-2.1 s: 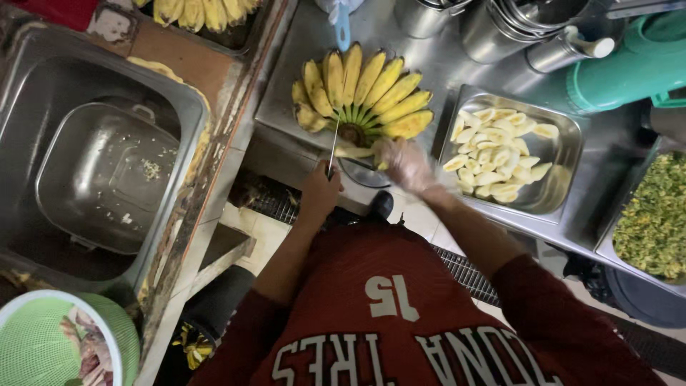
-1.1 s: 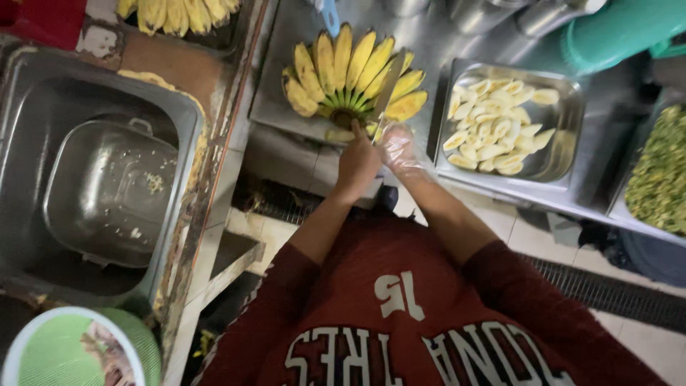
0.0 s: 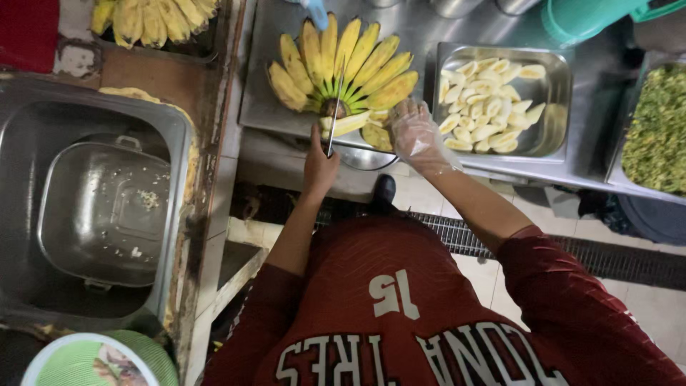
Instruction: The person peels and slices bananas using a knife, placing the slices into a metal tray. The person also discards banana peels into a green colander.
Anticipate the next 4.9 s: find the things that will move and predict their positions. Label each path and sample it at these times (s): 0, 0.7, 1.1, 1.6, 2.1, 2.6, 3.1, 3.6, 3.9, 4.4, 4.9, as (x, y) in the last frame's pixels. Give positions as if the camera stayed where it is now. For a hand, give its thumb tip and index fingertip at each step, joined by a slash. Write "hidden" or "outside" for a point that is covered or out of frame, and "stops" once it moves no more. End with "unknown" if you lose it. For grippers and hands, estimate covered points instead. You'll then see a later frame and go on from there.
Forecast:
kitchen knife with black handle: (333, 124) (329, 133) (317, 147) (331, 141) (333, 141) (383, 119) (514, 124) (511, 112) (495, 128) (350, 95) (360, 93)
fan-shaped bunch of yellow bananas: (340, 73) (340, 73) (340, 73) (340, 73) (335, 73) (323, 79) stops
small banana: (392, 91) (392, 91) (392, 91) (382, 73) (426, 92) (479, 115) (520, 125) (521, 123) hidden hidden hidden
left hand: (334, 153)/(309, 123) (332, 167)/(314, 136) (323, 190)/(305, 162) (331, 182)/(311, 151) (331, 179)/(319, 146) (374, 156)/(366, 128) (489, 159)/(481, 130) (491, 138)/(488, 110) (463, 138)/(467, 113) (342, 144)/(325, 111) (348, 151)/(330, 118)
right hand: (395, 129)/(394, 110) (387, 117)/(393, 107) (372, 121)/(387, 119) (379, 116)/(382, 116) (381, 110)/(384, 111) (495, 82)/(477, 81) (570, 91)/(547, 90) (591, 97)/(607, 81) (512, 115)/(526, 102) (377, 90)/(380, 83) (357, 114)/(353, 89)

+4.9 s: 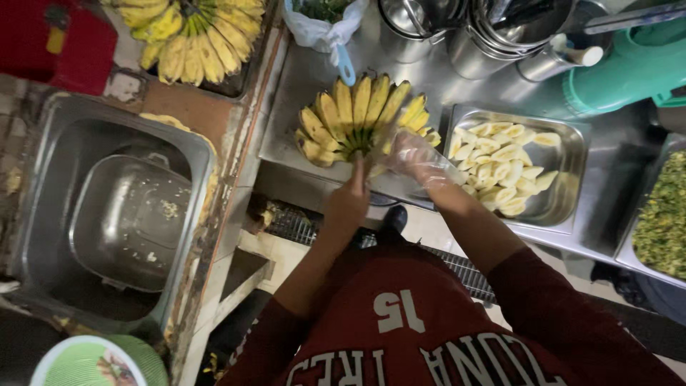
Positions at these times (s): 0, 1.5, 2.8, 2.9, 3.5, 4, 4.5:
kitchen knife with black handle: (384, 134) (364, 120) (371, 121) (372, 122) (358, 139) (431, 143) (535, 185)
fan-shaped bunch of yellow bananas: (356, 118) (367, 112) (365, 115) (366, 116) (375, 121) stops
small banana: hidden hidden hidden hidden hidden (498, 153) (557, 174)
left hand: (366, 186)/(353, 153) (366, 152)/(364, 146) (369, 157)/(360, 144) (369, 159)/(361, 146) (354, 173)/(342, 168) (410, 183)/(400, 173) (498, 215)/(485, 204)
right hand: (380, 151)/(379, 129) (423, 150)/(430, 150) (406, 159)/(407, 150) (403, 158)/(403, 147) (409, 147)/(404, 135) (518, 133)/(506, 128) (610, 154)/(579, 148)

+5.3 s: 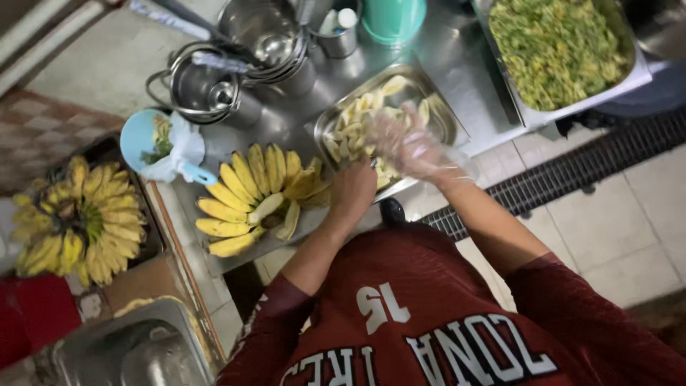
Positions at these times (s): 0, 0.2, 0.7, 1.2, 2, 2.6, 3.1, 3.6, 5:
kitchen knife with black handle: (375, 148) (371, 157) (263, 202) (253, 227) (258, 195) (247, 212) (254, 268) (275, 237) (413, 129)
fan-shaped bunch of yellow bananas: (250, 199) (250, 199) (250, 199) (250, 199) (259, 195) (257, 199) (268, 198) stops
small banana: hidden hidden hidden hidden hidden (271, 177) (271, 177) (271, 177) (416, 126)
left hand: (370, 174)/(365, 168) (341, 191)/(342, 181) (284, 237)/(272, 235) (282, 258)/(252, 251) (290, 220)/(254, 223) (281, 236)/(262, 231) (281, 278)/(258, 269) (292, 269)/(265, 254) (413, 160)/(397, 159)
right hand: (412, 103)/(400, 114) (396, 126)/(401, 112) (285, 165)/(280, 154) (288, 218)/(280, 210) (286, 209)/(284, 201) (300, 195)/(282, 192) (296, 191)/(292, 187) (300, 194)/(299, 191) (443, 76)/(415, 95)

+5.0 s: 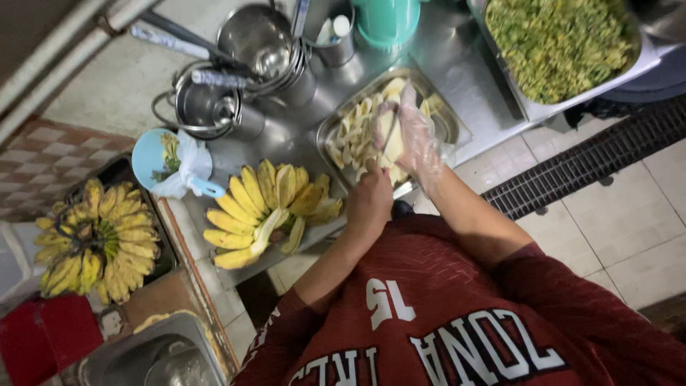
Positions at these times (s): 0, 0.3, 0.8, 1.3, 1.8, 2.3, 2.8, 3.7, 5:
kitchen knife with black handle: (386, 139) (387, 116) (370, 169) (260, 225) (247, 251) (255, 239) (256, 207) (220, 292) (267, 218)
small banana: hidden hidden (279, 179) (279, 179) (279, 179) hidden hidden (265, 173) hidden
left hand: (388, 170)/(373, 170) (385, 160)/(372, 159) (346, 199)/(348, 195) (287, 261)/(281, 265) (281, 284)/(259, 279) (292, 278)/(257, 270) (285, 231)/(264, 232) (252, 302)/(226, 296) (291, 256)/(287, 255)
right hand: (412, 88)/(386, 107) (412, 92)/(407, 86) (401, 144)/(396, 124) (272, 181)/(269, 173) (273, 238)/(258, 233) (274, 224)/(271, 214) (268, 229)/(255, 219) (270, 197)/(268, 192) (280, 165)/(274, 169)

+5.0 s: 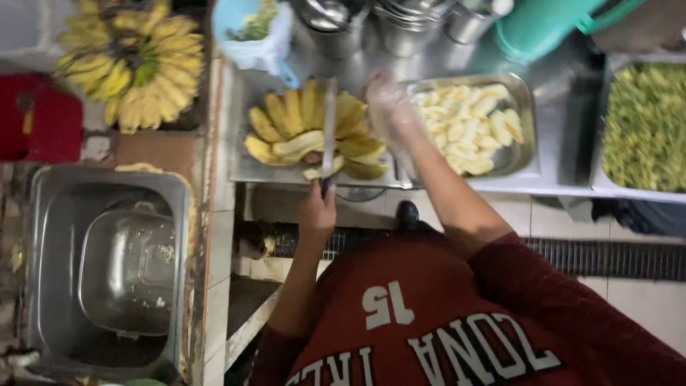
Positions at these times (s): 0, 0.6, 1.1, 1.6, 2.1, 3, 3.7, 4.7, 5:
kitchen knife with black handle: (329, 137) (510, 103) (505, 101) (454, 141) (315, 158) (303, 142) (307, 129) (330, 132) (327, 111)
small banana: hidden (523, 86) (537, 83) hidden hidden hidden hidden hidden hidden
left hand: (335, 186)/(326, 183) (491, 146)/(470, 140) (498, 133)/(479, 122) (411, 161)/(417, 147) (323, 200)/(310, 189) (305, 195)/(283, 167) (318, 151)/(308, 137) (326, 190)/(305, 159) (332, 155)/(310, 140)
right hand: (378, 91)/(365, 92) (559, 43)/(530, 50) (575, 64)/(560, 55) (496, 112)/(496, 94) (338, 103)/(339, 87) (315, 144)/(310, 126) (314, 149)/(309, 121) (330, 143)/(327, 132) (328, 150)/(323, 130)

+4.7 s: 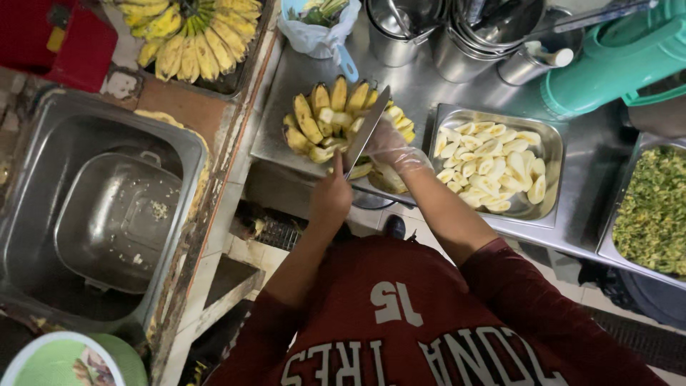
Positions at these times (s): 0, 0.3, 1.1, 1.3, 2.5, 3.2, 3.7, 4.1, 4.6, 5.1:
kitchen knife with black handle: (366, 132) (366, 111) (341, 113) (341, 118) (344, 127) (339, 134) (503, 140) (577, 171) (601, 160) (588, 137)
small banana: hidden hidden (360, 106) (357, 105) (363, 103) (372, 117) (506, 152) (583, 167) (615, 165) hidden
left hand: (345, 186)/(333, 150) (358, 155)/(341, 134) (353, 157)/(345, 138) (354, 156)/(346, 138) (355, 162)/(349, 152) (329, 174)/(318, 167) (468, 182)/(454, 169) (540, 204)/(522, 193) (560, 192)/(547, 175) (537, 173)/(530, 160)
right hand: (358, 142)/(358, 132) (357, 149)/(357, 128) (360, 151)/(358, 125) (356, 149)/(358, 123) (364, 138)/(371, 130) (365, 129)/(375, 112) (540, 131)/(521, 119) (630, 143)/(601, 133) (668, 152)/(627, 133) (575, 167)/(574, 162)

